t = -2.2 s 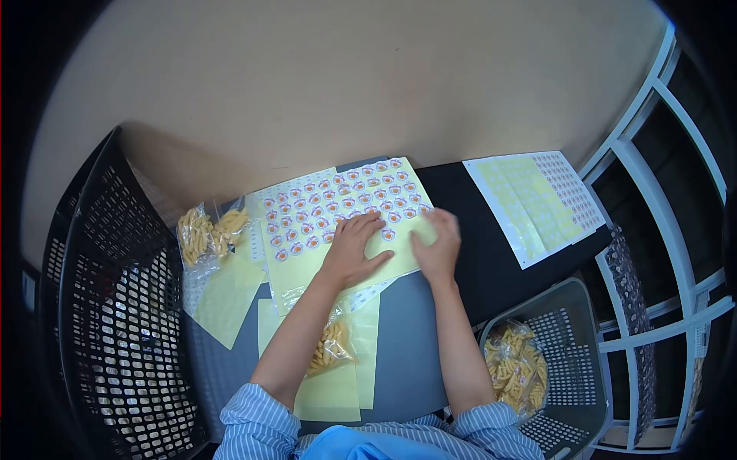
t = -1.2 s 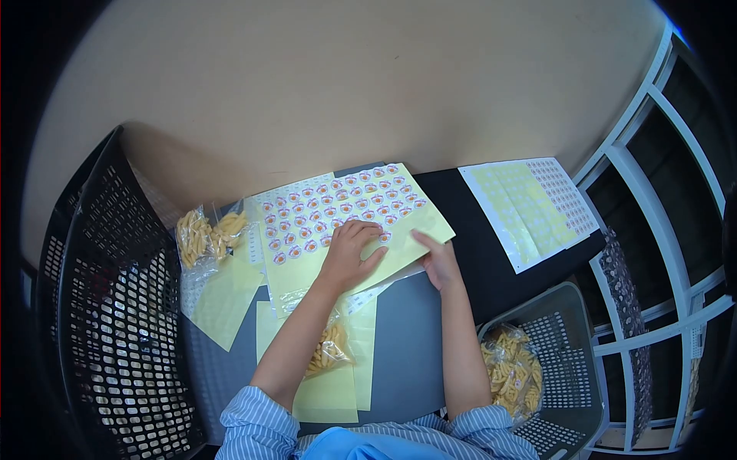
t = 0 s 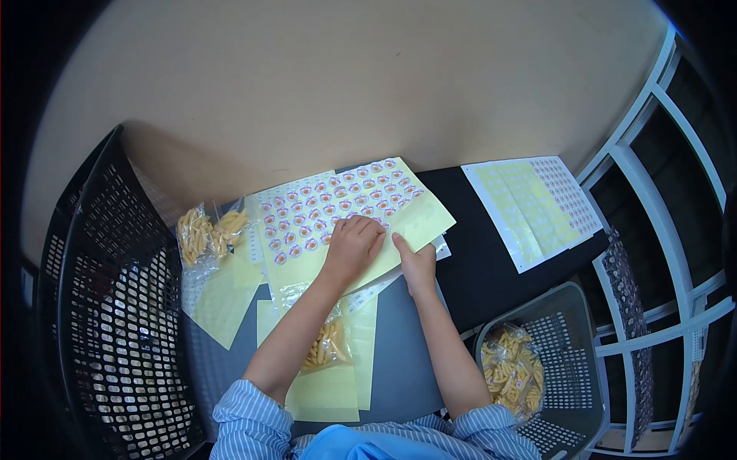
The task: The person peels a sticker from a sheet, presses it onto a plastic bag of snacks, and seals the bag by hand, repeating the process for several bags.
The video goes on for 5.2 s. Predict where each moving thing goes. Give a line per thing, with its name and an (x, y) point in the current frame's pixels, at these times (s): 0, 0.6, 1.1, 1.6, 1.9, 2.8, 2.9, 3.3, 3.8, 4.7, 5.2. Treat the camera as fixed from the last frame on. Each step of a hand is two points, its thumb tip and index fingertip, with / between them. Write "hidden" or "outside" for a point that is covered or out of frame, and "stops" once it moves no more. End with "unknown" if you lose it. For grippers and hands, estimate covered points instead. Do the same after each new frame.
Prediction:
round white and purple sticker: hidden (380, 227) (383, 222) (382, 219) (382, 219) (378, 216) (377, 216) (365, 208) (349, 201) (296, 327) (318, 298)
left hand: (381, 237)/(379, 234) (378, 229)/(375, 227) (378, 220)/(374, 222) (377, 215)/(374, 217) (375, 214)/(372, 216) (372, 208)/(368, 211) (372, 208)/(367, 211) (366, 205)/(361, 209) (352, 201)/(344, 197) (295, 332)/(267, 346) (318, 345)/(279, 307)

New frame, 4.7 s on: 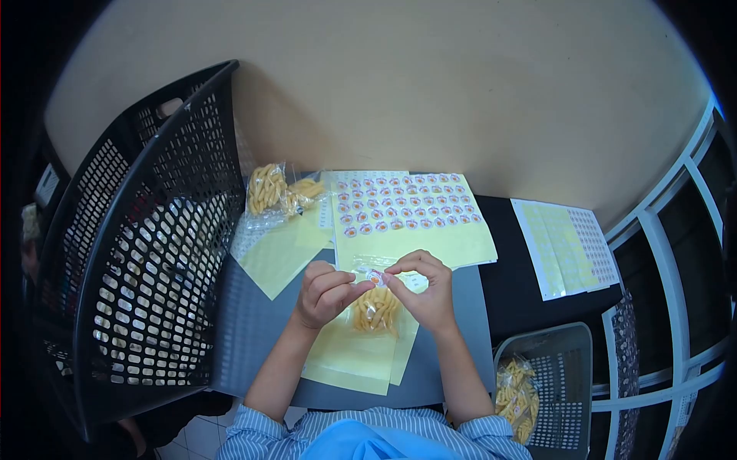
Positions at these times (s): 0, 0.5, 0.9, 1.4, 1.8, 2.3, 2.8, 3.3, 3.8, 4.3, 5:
clear bag of snack sticks: (375, 304) (378, 301) (375, 280) (376, 279) (375, 280) (373, 280) (372, 283) (375, 284) (371, 287) (367, 294) (512, 287)
round white and purple sticker: (377, 278) (390, 265) (376, 269) (375, 276) (372, 276) (369, 278) (371, 283) (374, 285) (367, 289) (367, 297) (518, 295)
left hand: (371, 284)/(351, 285) (374, 310)/(346, 269) (372, 293)/(362, 254) (372, 290)/(361, 253) (372, 291)/(361, 253) (371, 290)/(363, 255) (371, 290)/(363, 259) (372, 295)/(357, 253) (361, 280)/(333, 245) (342, 268)/(341, 254) (311, 252)/(315, 234)
right hand: (387, 276)/(391, 271) (397, 266)/(401, 266) (385, 271)/(390, 267) (381, 274)/(386, 270) (380, 276)/(383, 272) (379, 277)/(382, 273) (377, 279)/(382, 277) (380, 273)/(394, 248) (371, 291)/(382, 247) (369, 299)/(375, 254) (522, 297)/(556, 269)

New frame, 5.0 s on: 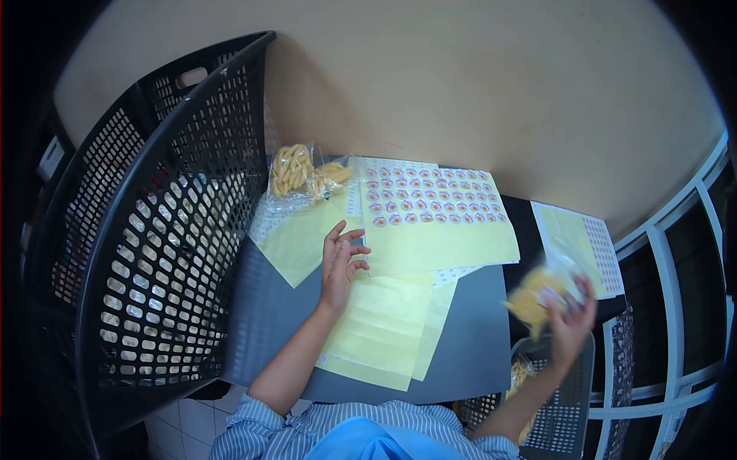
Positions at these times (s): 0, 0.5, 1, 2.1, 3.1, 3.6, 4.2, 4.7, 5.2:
clear bag of snack sticks: (546, 290) (521, 386) stops
clear bag of snack sticks: (291, 170) (291, 170) (291, 170) (404, 311) (399, 317) stops
left hand: (346, 240)/(348, 222) (325, 237)/(330, 230) (336, 246)/(319, 233) (400, 284)/(394, 261) (396, 280)/(381, 253) (398, 281)/(372, 235) (393, 276)/(371, 239) stops
right hand: (550, 300)/(582, 276) (561, 386)/(585, 383) (314, 216)/(314, 208) (417, 269)/(431, 243) (408, 278)/(421, 257) (407, 280)/(420, 255) (412, 275)/(427, 249) (414, 273)/(430, 249) (415, 273)/(436, 243)

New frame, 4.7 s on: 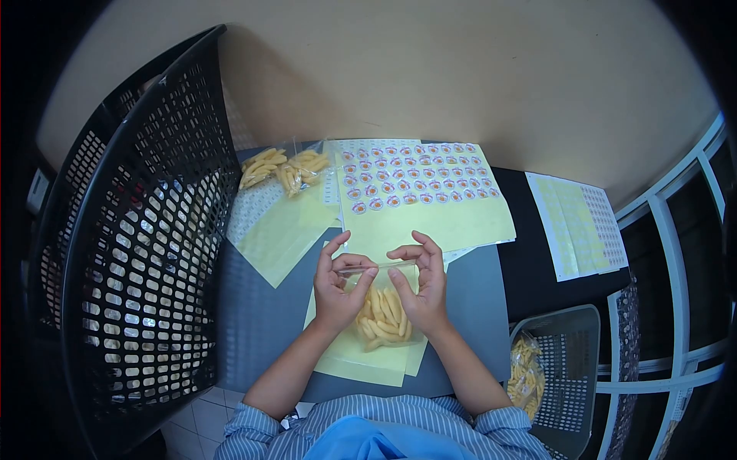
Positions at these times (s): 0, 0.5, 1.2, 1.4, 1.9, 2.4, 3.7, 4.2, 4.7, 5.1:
clear bag of snack sticks: (382, 310) (383, 310) (385, 306) (388, 301) (387, 303) (386, 306) (379, 297) (368, 262) stops
left hand: (373, 271)/(347, 234) (374, 271)/(346, 234) (371, 267)/(341, 229) (361, 261)/(331, 227) (369, 266)/(344, 234) (369, 270)/(340, 233) (368, 269)/(370, 243) (338, 237)/(349, 234) stops
right hand: (394, 266)/(410, 239) (396, 265)/(417, 231) (407, 260)/(424, 239) (409, 258)/(429, 231) (383, 267)/(385, 268) (382, 270)/(383, 272) (387, 263)/(387, 259) (316, 368)/(315, 342) (315, 367)/(313, 347) (315, 366)/(313, 353)

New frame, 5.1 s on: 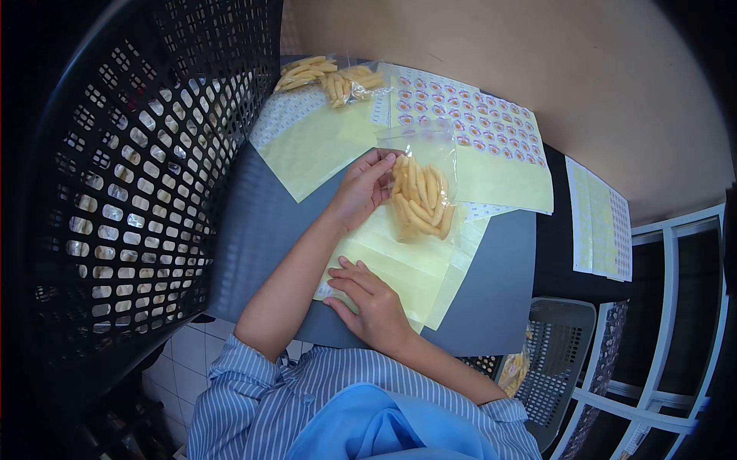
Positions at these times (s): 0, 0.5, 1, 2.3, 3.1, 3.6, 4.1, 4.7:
clear bag of snack sticks: (421, 190) (421, 190) (428, 182) (429, 208) (428, 221) (433, 232) stops
tiny white label: (328, 291) (328, 290) (397, 246) (398, 175) (386, 187) hidden hidden hidden
left hand: (390, 155)/(402, 156) (388, 156)/(403, 156) (397, 161)/(402, 156) (402, 179)/(419, 165) (402, 179)/(413, 178) (417, 187)/(406, 152) (420, 199)/(402, 163) (409, 161)/(400, 114)
right hand: (332, 302)/(333, 285) (333, 297)/(336, 288) (398, 249)/(404, 241) (423, 172)/(439, 163) (443, 165)/(442, 168) (428, 131)/(424, 121) (416, 134)/(415, 131) (414, 133)/(414, 130)

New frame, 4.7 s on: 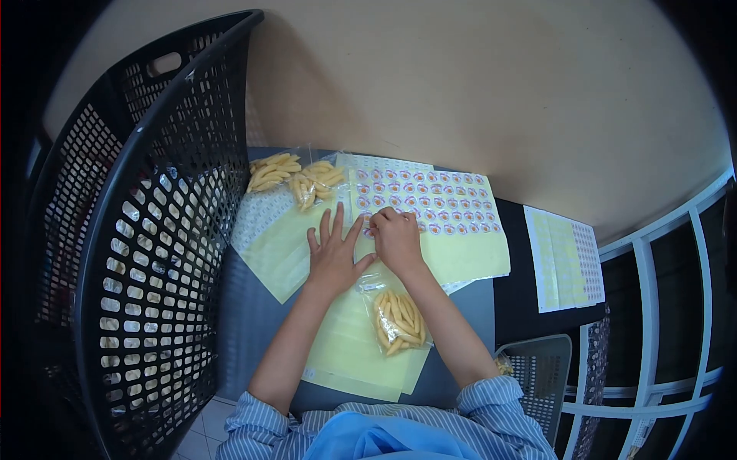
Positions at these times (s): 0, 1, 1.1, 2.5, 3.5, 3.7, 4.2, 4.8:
round white and purple sticker: (370, 231) (370, 232) (370, 232) (370, 229) (371, 220) (371, 219) (397, 207) (431, 265)
right hand: (374, 230)/(374, 226) (378, 245)/(378, 232) (376, 246)/(378, 228) (374, 229)/(377, 228) (378, 218)/(377, 221) (379, 216)/(378, 218) (406, 204)/(398, 199) (438, 266)/(418, 261)

